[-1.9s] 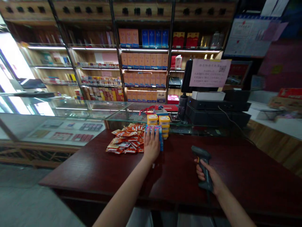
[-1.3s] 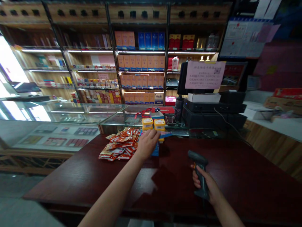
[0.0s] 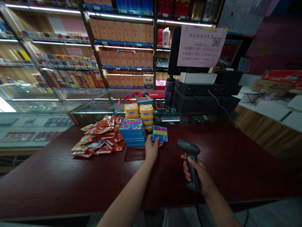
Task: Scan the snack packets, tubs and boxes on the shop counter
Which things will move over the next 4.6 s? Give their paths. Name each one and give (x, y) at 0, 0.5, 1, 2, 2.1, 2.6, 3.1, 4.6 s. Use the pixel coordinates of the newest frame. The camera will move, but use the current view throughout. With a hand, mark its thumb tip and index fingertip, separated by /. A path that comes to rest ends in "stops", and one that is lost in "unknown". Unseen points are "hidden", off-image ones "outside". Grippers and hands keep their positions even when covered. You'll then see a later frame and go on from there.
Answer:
blue and pink snack box: (160, 134) (168, 142) (170, 138) (176, 130) stops
blue and pink snack box: (131, 125) (131, 125) (131, 125) (131, 125) (131, 125) (131, 127) (139, 129) (161, 135)
left hand: (159, 136)/(156, 137) (170, 150)/(169, 144) (164, 143)/(165, 141) (164, 134)/(167, 131) (156, 134)/(159, 129) (139, 134)/(134, 125) (134, 139)/(136, 133) (161, 140)/(158, 140)
right hand: (187, 158)/(183, 157) (190, 157)/(185, 156) (191, 157)/(186, 156) (190, 157)/(185, 156) (190, 157)/(185, 157) (189, 158)/(184, 157) (189, 158)/(184, 157) (195, 155)/(188, 155)

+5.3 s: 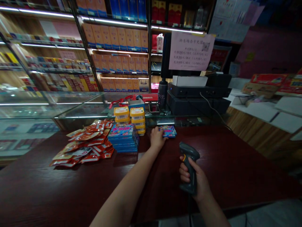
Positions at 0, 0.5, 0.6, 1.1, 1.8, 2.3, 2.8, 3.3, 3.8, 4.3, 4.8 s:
dark gray barcode scanner: (190, 166) (190, 165) (190, 166) (190, 167) (190, 168) (188, 167) (181, 172) (182, 171) (190, 167) stops
blue and pink snack box: (122, 131) (122, 131) (122, 131) (122, 131) (127, 134) (148, 138) (148, 143) (148, 143) (153, 140) (168, 128) (168, 128)
left hand: (167, 138)/(165, 133) (165, 134)/(165, 132) (165, 134)/(165, 132) (161, 141)/(163, 135) (128, 145)/(132, 137) (142, 145)/(140, 145) (145, 146)/(143, 145) (146, 146)/(143, 145) (153, 147)/(150, 142) (166, 132)/(167, 132) (163, 133)/(163, 132)
right hand: (188, 158)/(182, 159) (187, 158)/(182, 159) (187, 158)/(182, 158) (187, 160)/(182, 160) (186, 162)/(182, 161) (184, 162)/(180, 162) (177, 164)/(173, 167) (178, 165)/(174, 167) (188, 160)/(182, 159) (187, 159)/(181, 159) (186, 158)/(181, 159)

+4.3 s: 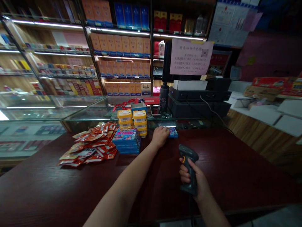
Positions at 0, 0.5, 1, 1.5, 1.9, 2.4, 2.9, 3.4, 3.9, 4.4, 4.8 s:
dark gray barcode scanner: (190, 168) (190, 168) (190, 167) (189, 169) (190, 169) (189, 170) (183, 170) (183, 173) (187, 169) stops
blue and pink snack box: (125, 134) (125, 134) (125, 134) (125, 134) (125, 134) (144, 143) (151, 144) (150, 143) (150, 143) (168, 129) (169, 129)
left hand: (167, 134)/(168, 134) (164, 135)/(164, 135) (165, 134)/(166, 135) (156, 144)/(159, 140) (137, 146)/(133, 137) (136, 152)/(142, 145) (149, 147)/(146, 148) (147, 146)/(144, 147) (152, 149)/(146, 146) (164, 135)/(165, 134) (167, 134)/(168, 132)
right hand: (187, 160)/(182, 161) (187, 159)/(182, 160) (187, 159)/(182, 160) (187, 162)/(182, 162) (186, 163)/(182, 163) (186, 163)/(182, 163) (180, 165)/(174, 165) (179, 166)/(175, 167) (184, 162)/(178, 163) (186, 160)/(179, 161) (185, 160)/(179, 161)

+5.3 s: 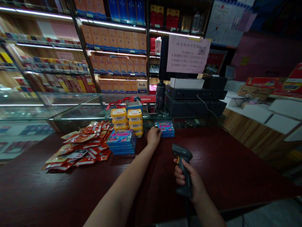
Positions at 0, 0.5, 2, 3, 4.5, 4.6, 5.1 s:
blue and pink snack box: (120, 137) (120, 137) (147, 143) (147, 144) (166, 125) stops
left hand: (161, 133)/(161, 130) (157, 143)/(159, 140) (145, 147)/(141, 146) (147, 150)/(143, 146) (161, 131)/(161, 131) (160, 132)/(161, 130) (158, 140)/(160, 135)
right hand: (181, 160)/(176, 161) (181, 162)/(175, 163) (178, 165)/(171, 165) (180, 164)/(174, 164) (181, 160)/(175, 160) stops

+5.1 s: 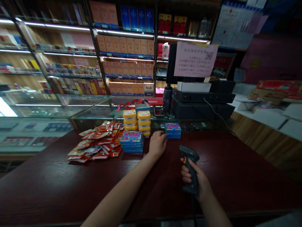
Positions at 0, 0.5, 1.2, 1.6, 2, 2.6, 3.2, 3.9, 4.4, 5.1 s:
blue and pink snack box: (132, 137) (132, 137) (158, 143) (154, 142) (154, 142) (157, 142) (173, 125) stops
blue and pink snack box: hidden hidden (132, 139) (132, 139) (132, 139) (132, 139) (132, 139) (132, 139) (132, 139) (139, 141)
left hand: (165, 139)/(167, 136) (143, 147)/(139, 137) (154, 148)/(153, 148) (154, 146)/(149, 146) (153, 146)/(149, 146) (155, 147)/(152, 144) (173, 130)/(173, 130) (169, 129)/(168, 127) (165, 141)/(166, 136) (142, 149)/(143, 142)
right hand: (188, 160)/(183, 160) (188, 162)/(184, 161) (187, 162)/(183, 161) (185, 163)/(180, 163) (183, 164)/(179, 166) (188, 161)/(183, 162) (188, 160)/(182, 161) (188, 159)/(182, 161) (187, 161)/(183, 162) (187, 163)/(183, 163)

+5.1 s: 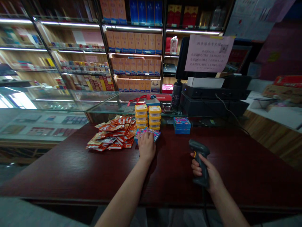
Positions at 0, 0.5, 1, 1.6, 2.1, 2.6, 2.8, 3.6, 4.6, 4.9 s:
blue and pink snack box: (150, 134) (161, 132) (164, 134) (164, 135) (178, 122) (183, 119) stops
blue and pink snack box: hidden (143, 133) (143, 133) (143, 133) (143, 133) (143, 133) (143, 133) (143, 133) (158, 136) (165, 135)
left hand: (153, 141)/(154, 134) (160, 135)/(159, 134) (163, 137)/(161, 137) (165, 140)/(162, 139) (173, 127)/(174, 125) (183, 126)/(183, 123) (178, 124)/(177, 121) (174, 132)/(175, 128) (159, 139)/(162, 136) (160, 136)/(156, 137)

